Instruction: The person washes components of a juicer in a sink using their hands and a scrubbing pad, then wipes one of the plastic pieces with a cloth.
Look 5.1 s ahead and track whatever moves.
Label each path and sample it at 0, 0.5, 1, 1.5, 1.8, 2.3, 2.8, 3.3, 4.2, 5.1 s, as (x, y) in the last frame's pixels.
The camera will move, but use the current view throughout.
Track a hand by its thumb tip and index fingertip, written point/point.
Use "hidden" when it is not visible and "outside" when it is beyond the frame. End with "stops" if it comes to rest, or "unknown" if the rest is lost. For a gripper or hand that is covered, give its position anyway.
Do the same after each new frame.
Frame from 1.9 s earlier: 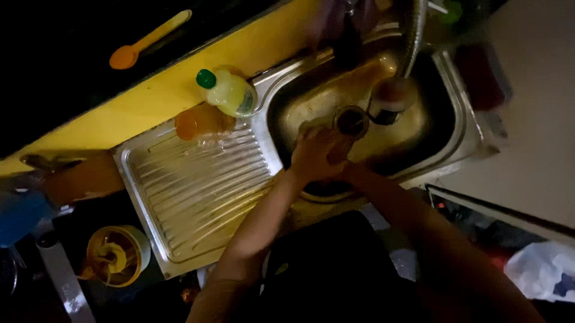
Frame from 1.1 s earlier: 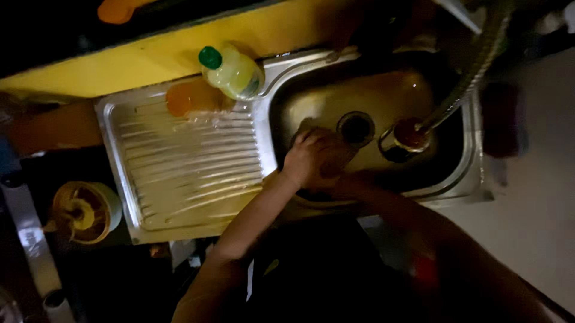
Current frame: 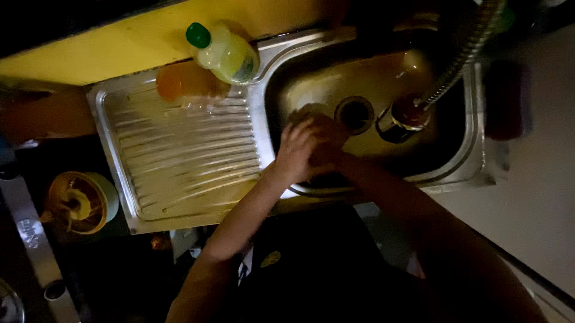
left hand: (331, 166)/(326, 135) (332, 160)/(323, 135) (328, 164)/(323, 139) (329, 168)/(325, 143) (316, 167)/(309, 138) (315, 159)/(311, 118) (315, 162)/(311, 121) (311, 161)/(312, 123) (305, 151)/(316, 116) (304, 153)/(318, 116)
right hand: (302, 163)/(294, 143) (309, 165)/(302, 154) (314, 148)/(304, 141) (318, 155)/(308, 145) (313, 179)/(304, 164) (309, 174)/(299, 159) (300, 161)/(294, 147) (306, 174)/(300, 160) (296, 159)/(295, 146) (296, 161)/(292, 152)

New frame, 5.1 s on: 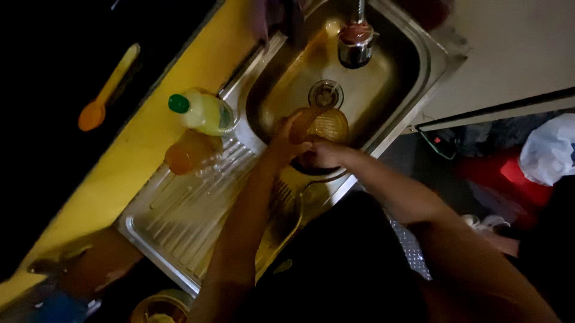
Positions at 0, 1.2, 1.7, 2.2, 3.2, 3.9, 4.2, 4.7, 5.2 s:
left hand: (309, 147)/(298, 113) (310, 155)/(295, 114) (310, 146)/(302, 107) (304, 146)/(297, 110) (304, 151)/(298, 109) (304, 148)/(294, 110) (306, 149)/(295, 108) (308, 155)/(304, 106) (309, 161)/(298, 110)
right hand: (308, 161)/(300, 157) (305, 156)/(292, 146) unknown

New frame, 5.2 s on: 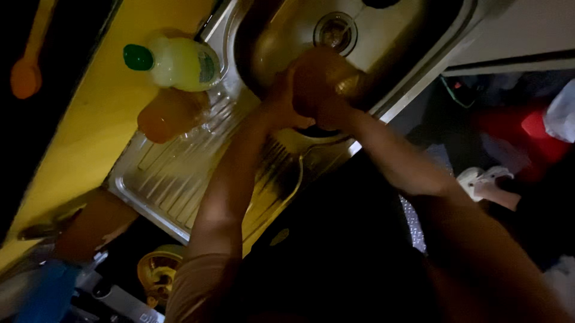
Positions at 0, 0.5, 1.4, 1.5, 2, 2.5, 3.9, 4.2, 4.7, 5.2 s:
left hand: (310, 122)/(298, 57) (307, 121)/(289, 55) (306, 108)/(298, 55) (307, 109)/(298, 54) (305, 109)/(297, 53) (307, 110)/(302, 54) (303, 107)/(298, 53) (304, 106)/(300, 52) (304, 106)/(301, 56) (305, 117)/(292, 61)
right hand: (306, 112)/(293, 96) (311, 120)/(297, 104) (312, 116)/(298, 101) (302, 108)/(290, 93) (307, 110)/(294, 97) (310, 118)/(296, 106) (301, 109)/(290, 97) (304, 110)/(293, 98) (300, 105)/(288, 92) (327, 127)/(320, 109)

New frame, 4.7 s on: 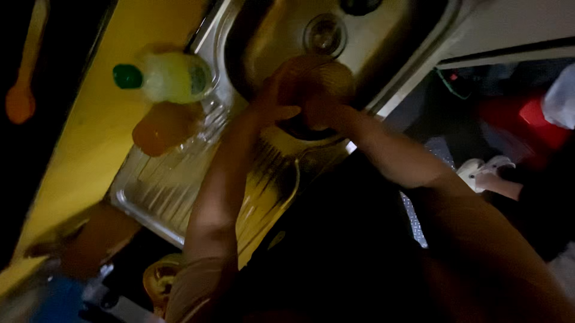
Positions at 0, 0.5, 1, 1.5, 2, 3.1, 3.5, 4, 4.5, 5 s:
translucent orange juicer strainer bowl: (317, 84) (314, 87) (318, 96) (320, 92) (332, 77) (345, 71) (334, 53) (326, 82) (318, 78) (329, 62)
steel wool scrubbing pad: hidden hidden hidden (332, 103) (348, 88) (355, 87) (353, 92) (350, 91) (354, 89) (357, 87)
left hand: (298, 111)/(292, 62) (299, 122)/(283, 67) (308, 100)/(307, 54) (313, 117)/(299, 67) (342, 44)/(333, 34) (349, 66)/(353, 44) (337, 26)/(323, 25) (333, 50)/(326, 37) (309, 52)/(300, 30) (306, 51)/(304, 35)
right hand: (294, 111)/(282, 98) (322, 130)/(314, 113) (315, 133)/(309, 120) (332, 121)/(328, 104) (345, 111)/(337, 86) (356, 112)/(345, 94) (356, 110)/(347, 95) (351, 108)/(346, 85) (356, 109)/(348, 79) (356, 103)/(356, 77)

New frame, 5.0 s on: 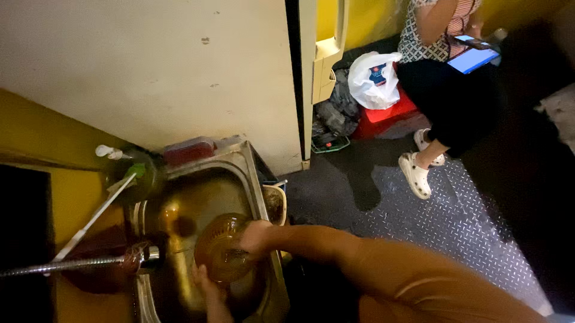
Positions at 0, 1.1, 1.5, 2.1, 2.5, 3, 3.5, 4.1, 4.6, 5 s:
translucent orange juicer strainer bowl: (225, 249) (215, 235) (214, 239) (224, 260) (227, 257) (229, 269) (223, 282) (221, 271) (230, 268) (236, 271)
left hand: (203, 262)/(198, 255) (208, 239)/(192, 231) (220, 248)/(193, 232) (239, 284)/(214, 257) (245, 281)/(221, 254) (237, 277)/(208, 268) (243, 308)/(195, 291) (229, 291)/(203, 274) (240, 293)/(204, 277) (237, 293)/(213, 275)
right hand: (244, 260)/(232, 247) (244, 253)/(228, 242) (249, 256)/(228, 244) (244, 257)/(234, 242) (245, 257)/(251, 248) (243, 258)/(238, 249) (230, 285)/(213, 279) (233, 278)/(219, 274) (247, 287)/(237, 288) (255, 291)/(246, 295)

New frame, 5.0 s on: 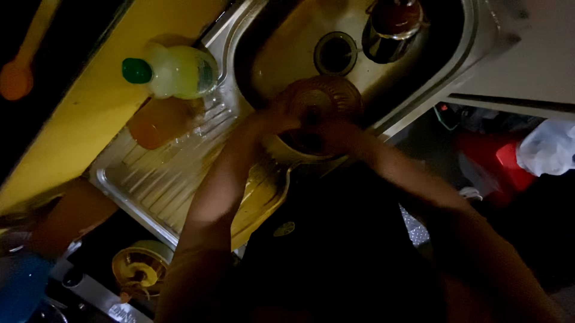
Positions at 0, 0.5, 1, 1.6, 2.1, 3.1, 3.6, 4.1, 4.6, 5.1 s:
translucent orange juicer strainer bowl: (322, 108) (315, 110) (314, 109) (314, 105) (313, 103) stops
steel wool scrubbing pad: hidden hidden hidden hidden (324, 115) (310, 123) (311, 115) (309, 117) (309, 126) (310, 129)
left hand: (300, 120)/(305, 81) (280, 114)/(289, 85) (279, 110)/(291, 79) (281, 111)/(290, 85) (283, 111)/(287, 85) (292, 121)/(301, 86) (284, 119)/(293, 84) (288, 121)/(298, 88) (298, 113)/(290, 76) (286, 113)/(290, 80)
right hand: (317, 143)/(305, 132) (311, 134)/(299, 124) (314, 134)/(304, 126) (313, 132)/(314, 127) (311, 140)/(302, 127) (317, 130)/(315, 123) (319, 129)/(318, 122) (312, 125)/(310, 114) (312, 132)/(302, 117) (315, 133)/(306, 120)

